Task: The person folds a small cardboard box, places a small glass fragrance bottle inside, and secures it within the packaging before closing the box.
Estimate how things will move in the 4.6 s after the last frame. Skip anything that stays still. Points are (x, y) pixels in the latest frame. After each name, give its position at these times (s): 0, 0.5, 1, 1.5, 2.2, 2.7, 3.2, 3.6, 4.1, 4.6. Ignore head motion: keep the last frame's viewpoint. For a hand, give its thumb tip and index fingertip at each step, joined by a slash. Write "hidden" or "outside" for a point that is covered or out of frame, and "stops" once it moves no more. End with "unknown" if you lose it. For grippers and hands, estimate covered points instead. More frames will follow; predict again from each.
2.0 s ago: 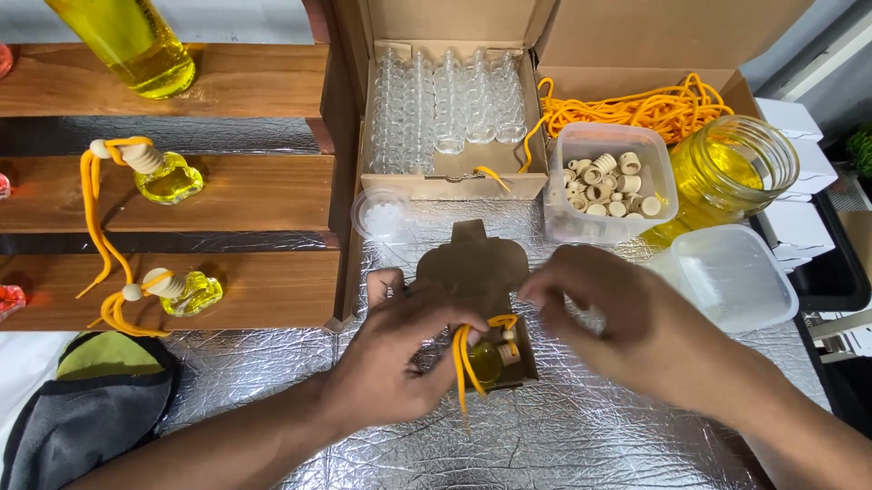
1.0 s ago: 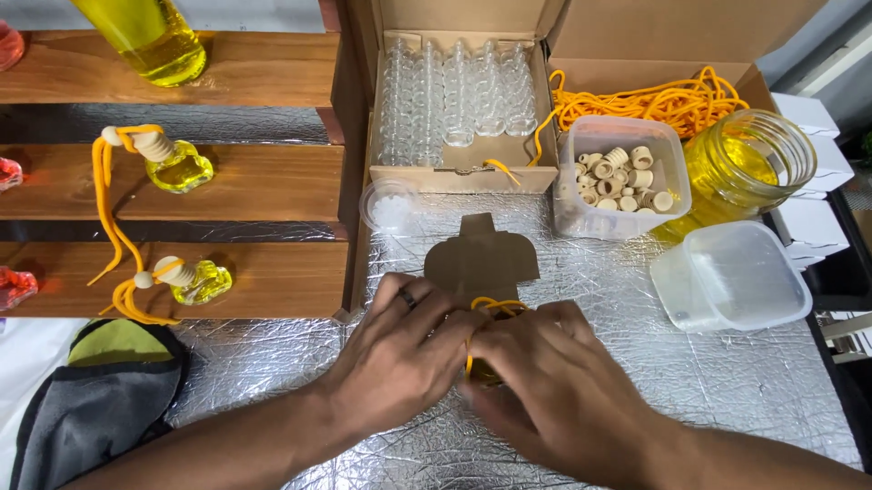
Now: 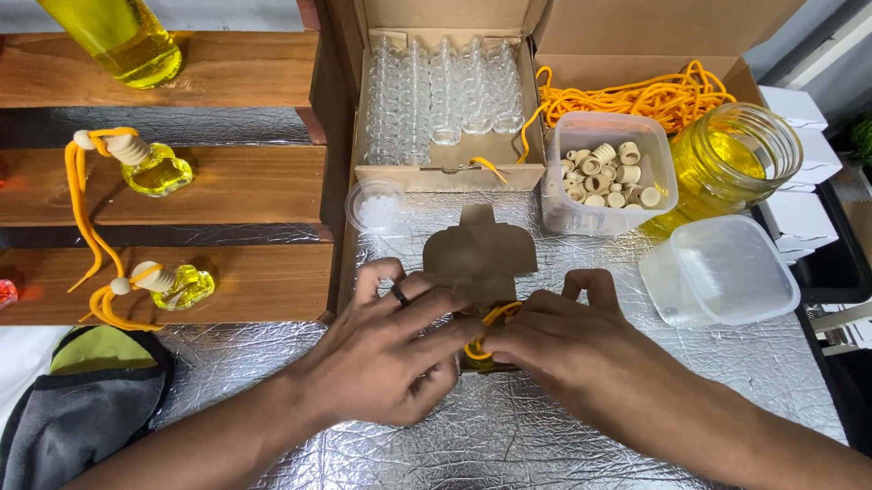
small yellow fragrance bottle with wooden cap and orange cord: (488, 340) (486, 338) (484, 339) (485, 336) (487, 327) (492, 330) (499, 328) stops
left hand: (443, 355)/(479, 332) (453, 347)/(478, 343) (472, 400)/(476, 342) (434, 345)/(469, 345) (432, 346)/(468, 363) (437, 358)/(478, 364) (459, 370)/(475, 364) (465, 368)/(473, 360) (469, 366)/(473, 360) (473, 361)/(473, 356)
right hand: (507, 355)/(494, 360) (503, 391)/(489, 381) (528, 377)/(497, 367) (503, 382)/(484, 374) (506, 346)/(507, 350) (513, 369)/(500, 359) (540, 370)/(532, 352) (570, 354)/(550, 364) (560, 358)/(545, 343) (554, 362)/(543, 351)

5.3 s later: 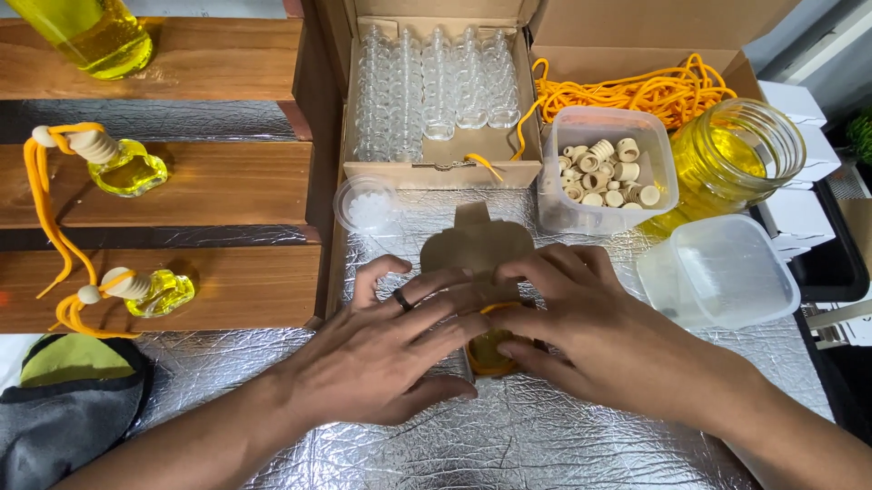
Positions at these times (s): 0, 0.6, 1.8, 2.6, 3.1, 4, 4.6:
small white cardboard box with brown interior: (496, 339) (504, 337) (488, 307) (471, 266) (480, 275) (468, 263) (476, 270)
small yellow fragrance bottle with wooden cap and orange cord: (492, 346) (499, 341) (484, 307) (465, 266) (476, 280) (465, 265) (471, 275)
left hand: (472, 395)/(493, 320) (452, 384)/(485, 314) (460, 354)/(453, 260) (438, 313)/(429, 227) (453, 334)/(444, 232) (441, 305)/(410, 209) (447, 314)/(427, 211)
right hand: (502, 360)/(482, 334) (530, 357)/(479, 301) (535, 254)/(550, 238) (520, 250)/(501, 232) (529, 246)/(517, 239) (555, 223)/(496, 206) (537, 251)/(495, 214)

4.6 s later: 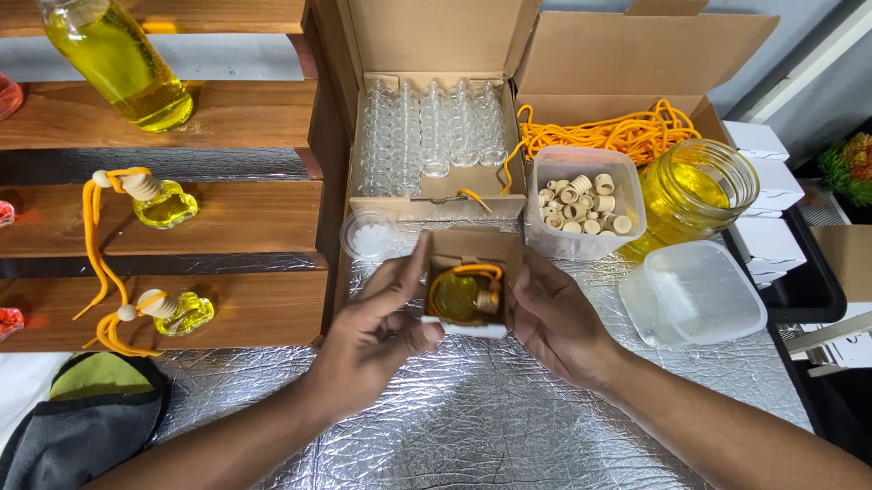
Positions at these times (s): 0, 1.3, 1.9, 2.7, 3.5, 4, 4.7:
small white cardboard box with brown interior: (466, 293) (464, 293) (454, 306) (459, 301) (489, 320) (466, 310) (455, 311)
small yellow fragrance bottle with wooden cap and orange cord: (462, 297) (456, 296) (448, 305) (450, 301) (485, 321) (466, 308) (440, 313)
left hand: (439, 331)/(422, 240) (427, 310)/(437, 250) (403, 300)/(432, 259) (449, 358)/(431, 256) (449, 353)/(455, 286) (444, 338)/(446, 270) (451, 348)/(446, 262)
right hand: (521, 275)/(485, 243) (515, 271)/(496, 256) (496, 348)/(504, 246) (507, 341)/(506, 244) (493, 308)/(483, 251) (512, 310)/(475, 233) (491, 317)/(457, 298)

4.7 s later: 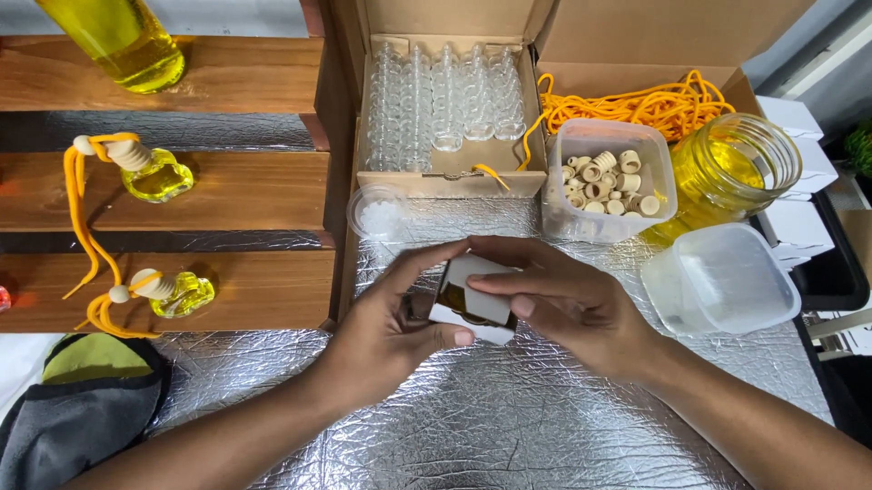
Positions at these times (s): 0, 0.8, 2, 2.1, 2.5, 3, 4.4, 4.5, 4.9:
small white cardboard box with brown interior: (476, 298) (467, 291) (469, 283) (468, 282) (467, 282) (468, 288) (465, 301) stops
left hand: (470, 337)/(465, 245) (471, 333)/(465, 256) (460, 324)/(462, 253) (460, 324)/(461, 249) (457, 320)/(462, 248) (453, 323)/(459, 245) (467, 339)/(455, 246) stops
right hand: (516, 306)/(479, 284) (502, 318)/(478, 283) (494, 320)/(476, 286) (496, 319)/(480, 280) (495, 319)/(479, 274) (494, 313)/(488, 264) (490, 324)/(484, 278) (489, 325)/(480, 279) (485, 329)/(478, 283)

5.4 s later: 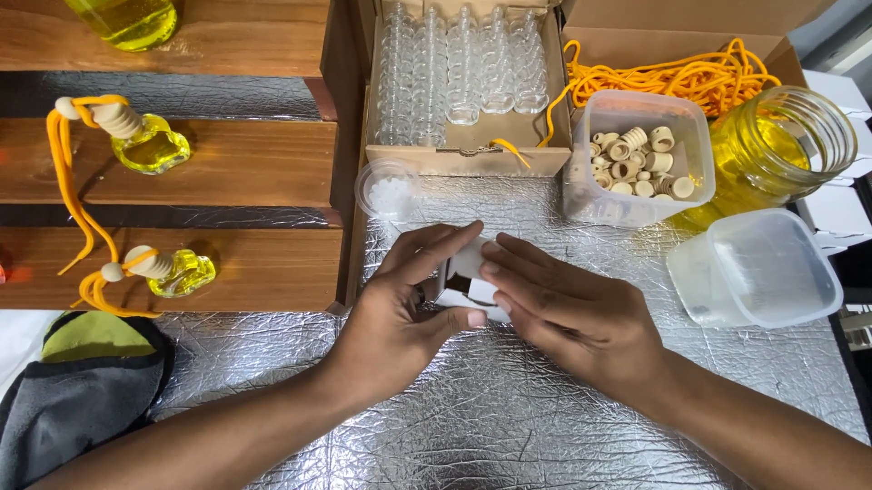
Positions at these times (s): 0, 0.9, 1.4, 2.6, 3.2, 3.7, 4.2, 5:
small white cardboard box with brown interior: (476, 282) (476, 280) (473, 282) (475, 282) (494, 289) (498, 293) (494, 290) (489, 293)
left hand: (484, 319)/(473, 227) (480, 324)/(480, 243) (482, 325)/(473, 240) (486, 328)/(467, 236) (465, 311)/(477, 252) (487, 334)/(487, 280) (471, 323)/(482, 252) (460, 322)/(479, 263)
right hand: (505, 315)/(492, 274) (506, 324)/(492, 285) (526, 310)/(496, 300) (519, 310)/(499, 292) (522, 319)/(499, 258) (520, 331)/(519, 274) (512, 331)/(510, 263) (512, 335)/(515, 248)

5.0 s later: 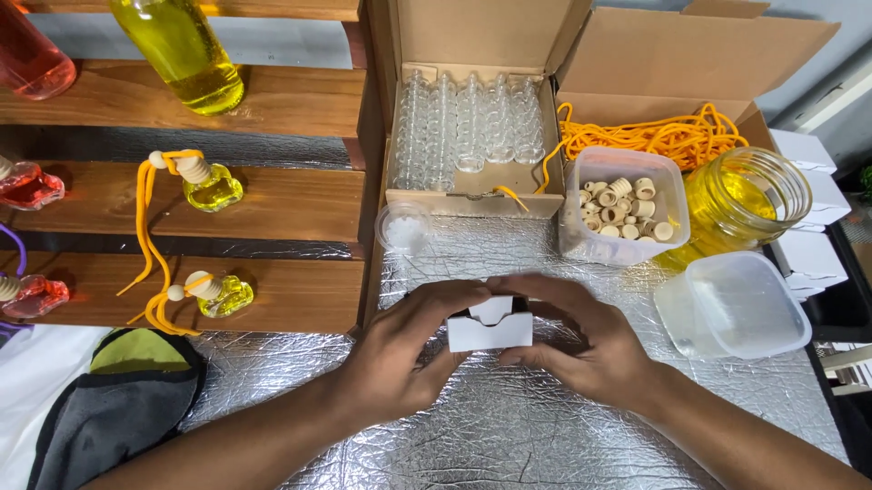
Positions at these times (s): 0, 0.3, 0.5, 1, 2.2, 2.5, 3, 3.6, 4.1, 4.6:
small white cardboard box with brown interior: (489, 321) (490, 324) (490, 320) (494, 318) (502, 304) (499, 307) (491, 291) (497, 300) (498, 289) (493, 307)
left hand: (463, 347)/(480, 294) (456, 345)/(485, 308) (451, 334)/(485, 301) (470, 331)/(491, 311) (464, 308)/(477, 300) (461, 307)/(463, 302) (453, 295)/(464, 286) (492, 335)/(477, 325) (450, 293)/(464, 252) (458, 298)/(462, 247)
right hand: (509, 361)/(511, 283) (509, 364)/(507, 309) (503, 365)/(502, 303) (514, 353)/(503, 310) (559, 328)/(511, 298) (544, 309)/(511, 297) (524, 320)/(508, 268) (506, 336)/(510, 297) (512, 340)/(527, 248) (539, 287)/(515, 269)

